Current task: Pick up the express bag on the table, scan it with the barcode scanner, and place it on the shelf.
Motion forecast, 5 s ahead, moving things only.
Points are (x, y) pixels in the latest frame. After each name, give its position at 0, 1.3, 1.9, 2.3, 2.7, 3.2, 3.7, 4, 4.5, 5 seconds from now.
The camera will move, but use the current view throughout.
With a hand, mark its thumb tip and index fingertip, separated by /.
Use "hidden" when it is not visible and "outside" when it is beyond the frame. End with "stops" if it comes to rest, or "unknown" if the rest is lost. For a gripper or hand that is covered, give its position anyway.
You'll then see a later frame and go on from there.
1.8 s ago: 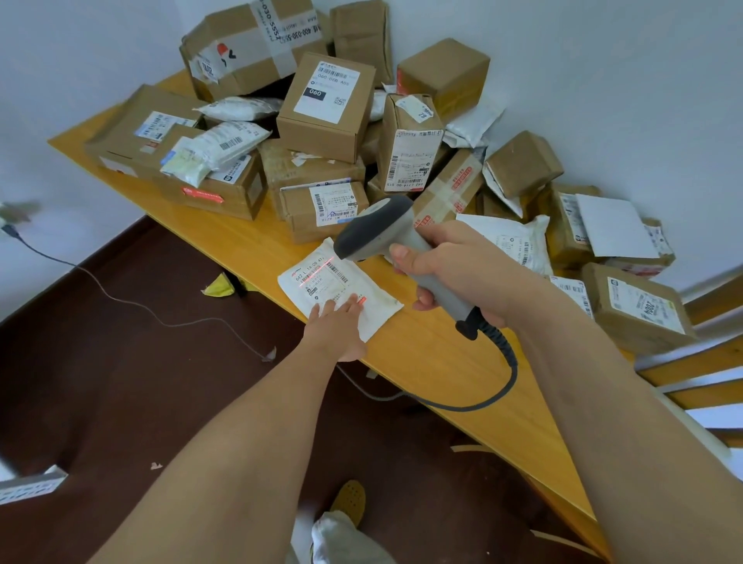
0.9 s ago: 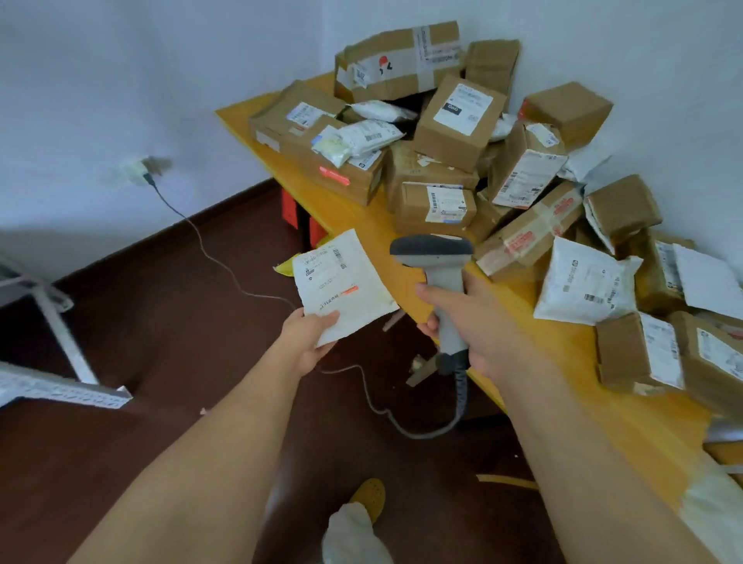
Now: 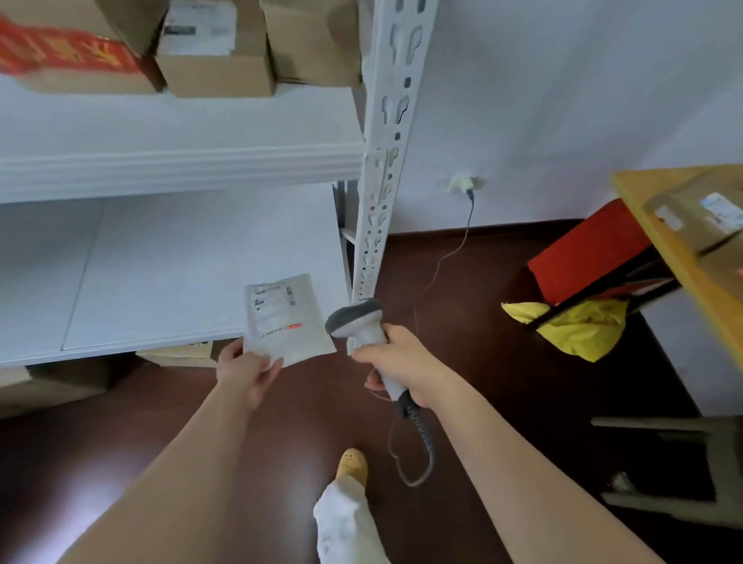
gray barcode scanner: (366, 337) (369, 308) outside outside outside outside outside outside outside outside
small white express bag with red mark: (287, 320) (309, 270) hidden hidden hidden hidden hidden hidden hidden hidden
left hand: (269, 366)/(255, 339) (322, 329)/(323, 335) (640, 304)/(634, 308) outside outside outside outside outside outside outside
right hand: (354, 354)/(355, 343) (352, 325)/(357, 318) outside outside outside outside outside outside outside outside

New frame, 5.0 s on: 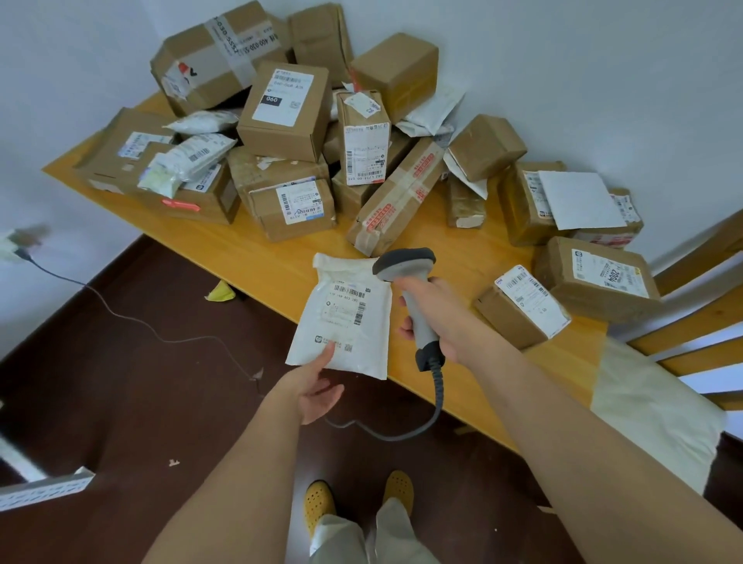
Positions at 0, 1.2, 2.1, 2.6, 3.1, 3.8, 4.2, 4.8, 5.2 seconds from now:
gray barcode scanner: (412, 286) (448, 288) (455, 298) (470, 293) (508, 306) (504, 303) (502, 299) (320, 356) outside
larger white express bag: (345, 316) (378, 319) (380, 316) (406, 323) (417, 311) (413, 310) (411, 310) (243, 399) outside
left hand: (340, 342)/(325, 361) (360, 344)/(336, 319) (370, 343)/(369, 307) (405, 343)/(389, 323) (393, 365)/(398, 322) (393, 343)/(353, 331) (396, 345)/(377, 345) (172, 436)/(170, 423) outside
right hand: (394, 279)/(404, 289) (437, 276)/(438, 288) (444, 288)/(442, 299) (458, 281)/(456, 295) (497, 292)/(495, 304) (497, 294)/(492, 299) (492, 292)/(488, 301) (297, 396)/(308, 350) outside

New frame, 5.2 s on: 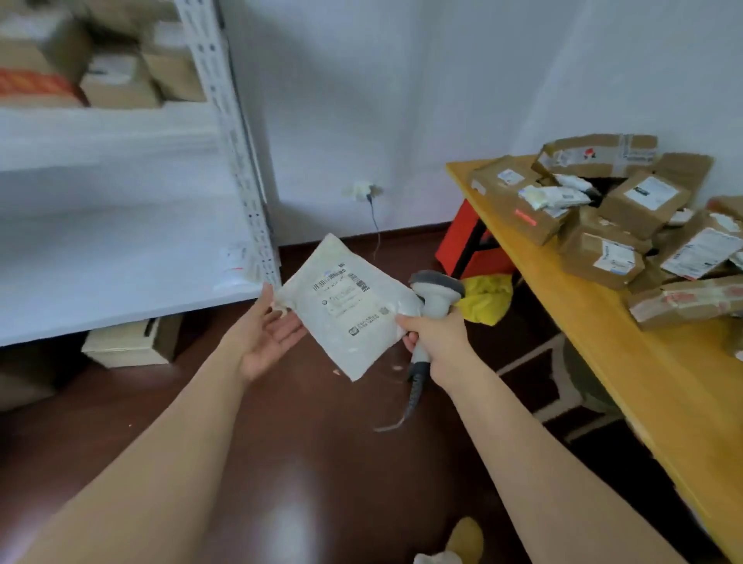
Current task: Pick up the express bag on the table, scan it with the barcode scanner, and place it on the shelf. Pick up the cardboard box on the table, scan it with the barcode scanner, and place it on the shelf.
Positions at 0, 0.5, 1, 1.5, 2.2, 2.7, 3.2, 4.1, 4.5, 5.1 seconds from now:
gray barcode scanner: (433, 308) (176, 287) (180, 242) (220, 263) (221, 252) (410, 266) outside outside outside outside
larger white express bag: (346, 305) (85, 306) (114, 259) (197, 265) stops
small cardboard box with white label: outside outside outside outside outside outside outside outside outside (722, 379)
left hand: (279, 286)/(292, 307) (91, 341)/(92, 331) (100, 280)/(93, 280) (182, 279)/(180, 275) (196, 274)/(199, 273) (360, 242)/(365, 244) (603, 312)/(603, 319) outside outside (710, 379)/(725, 370)
right hand: (396, 321)/(422, 307) (161, 312)/(173, 289) (168, 259)/(178, 246) (214, 277)/(217, 266) (211, 266)/(218, 255) (385, 272)/(403, 263) (726, 392)/outside outside outside outside

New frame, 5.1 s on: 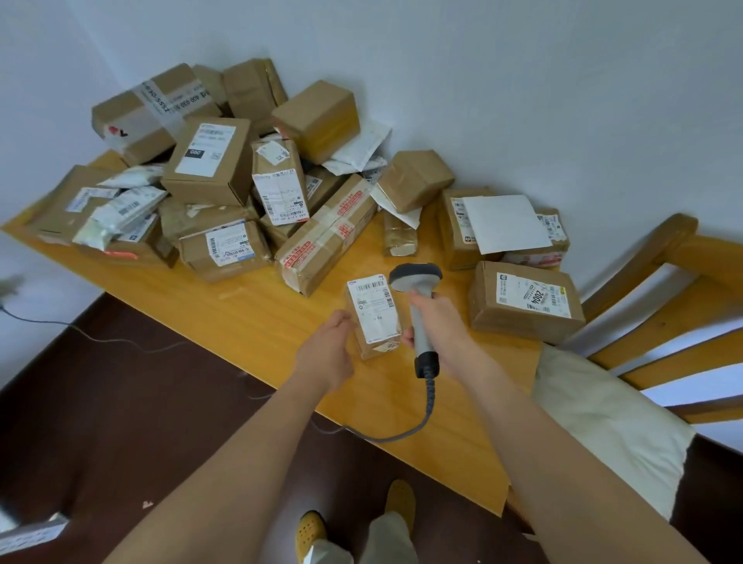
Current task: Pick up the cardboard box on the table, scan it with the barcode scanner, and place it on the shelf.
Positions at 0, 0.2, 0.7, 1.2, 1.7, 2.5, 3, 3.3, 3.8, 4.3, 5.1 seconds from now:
gray barcode scanner: (419, 298) (425, 293) (431, 286) (434, 279) (445, 276) (400, 291) outside hidden hidden hidden hidden
small cardboard box with white label: (373, 314) (373, 312) (372, 311) (371, 312) (374, 311) (339, 308) outside hidden hidden hidden outside
left hand: (340, 351)/(355, 320) (346, 376)/(377, 331) (369, 357)/(380, 320) (367, 357)/(380, 327) (383, 351)/(383, 320) (324, 338)/(329, 339) outside unknown
right hand: (407, 291)/(409, 300) (421, 286)/(417, 298) (425, 273)/(419, 284) (424, 264)/(420, 278) (436, 257)/(433, 272) (374, 316)/(384, 299) outside unknown

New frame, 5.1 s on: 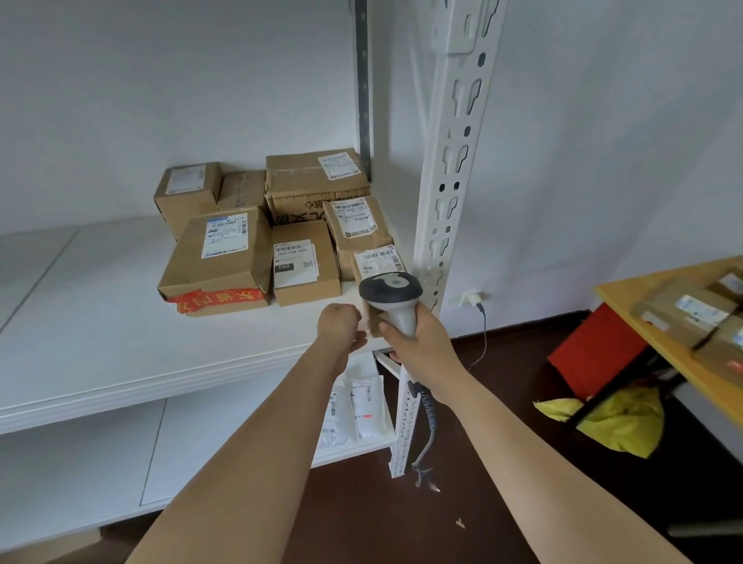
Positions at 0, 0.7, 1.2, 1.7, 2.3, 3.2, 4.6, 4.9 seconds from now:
gray barcode scanner: (395, 307) (641, 336) outside outside outside outside outside outside
left hand: (354, 315)/(361, 315) (531, 362)/(548, 366) (718, 360)/(740, 360) outside outside outside outside outside
right hand: (380, 321)/(387, 298) (612, 344)/(624, 337) outside outside outside outside outside outside

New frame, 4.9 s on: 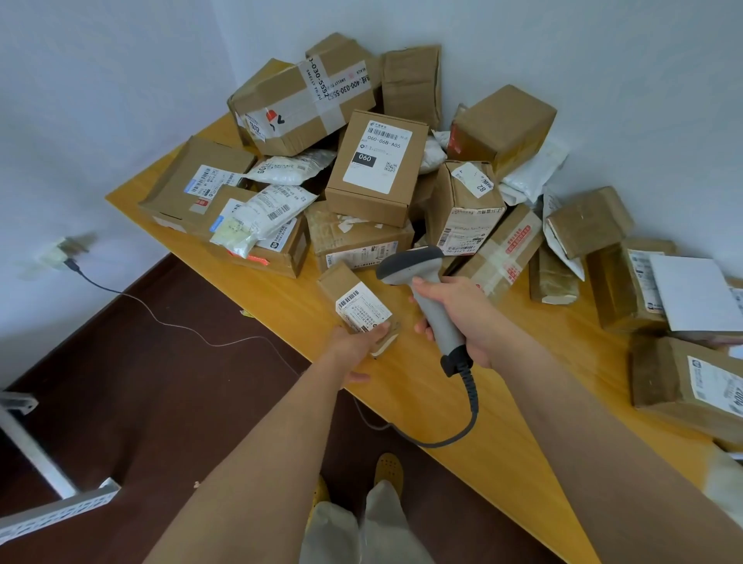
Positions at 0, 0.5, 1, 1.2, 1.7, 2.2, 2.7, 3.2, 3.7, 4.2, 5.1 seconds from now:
gray barcode scanner: (421, 287) (429, 292) (450, 304) (442, 317) (435, 327) (442, 330) (435, 341) (81, 399) hidden hidden hidden
small cardboard box with blue-marked label: (358, 307) (377, 315) (388, 315) (389, 316) (381, 329) (377, 328) (356, 341) hidden hidden hidden hidden
left hand: (390, 325)/(354, 329) (349, 325)/(350, 315) (346, 340)/(353, 305) (343, 340)/(352, 305) (330, 336)/(316, 321) (349, 324)/(332, 286) (358, 372)/(322, 314) (18, 516)/(46, 457) unknown
right hand: (407, 279)/(408, 296) (416, 285)/(414, 303) (439, 292)/(437, 308) (433, 304)/(432, 318) (428, 312)/(424, 336) (412, 327)/(422, 326) (407, 348)/(416, 338) (46, 465)/(49, 409) unknown

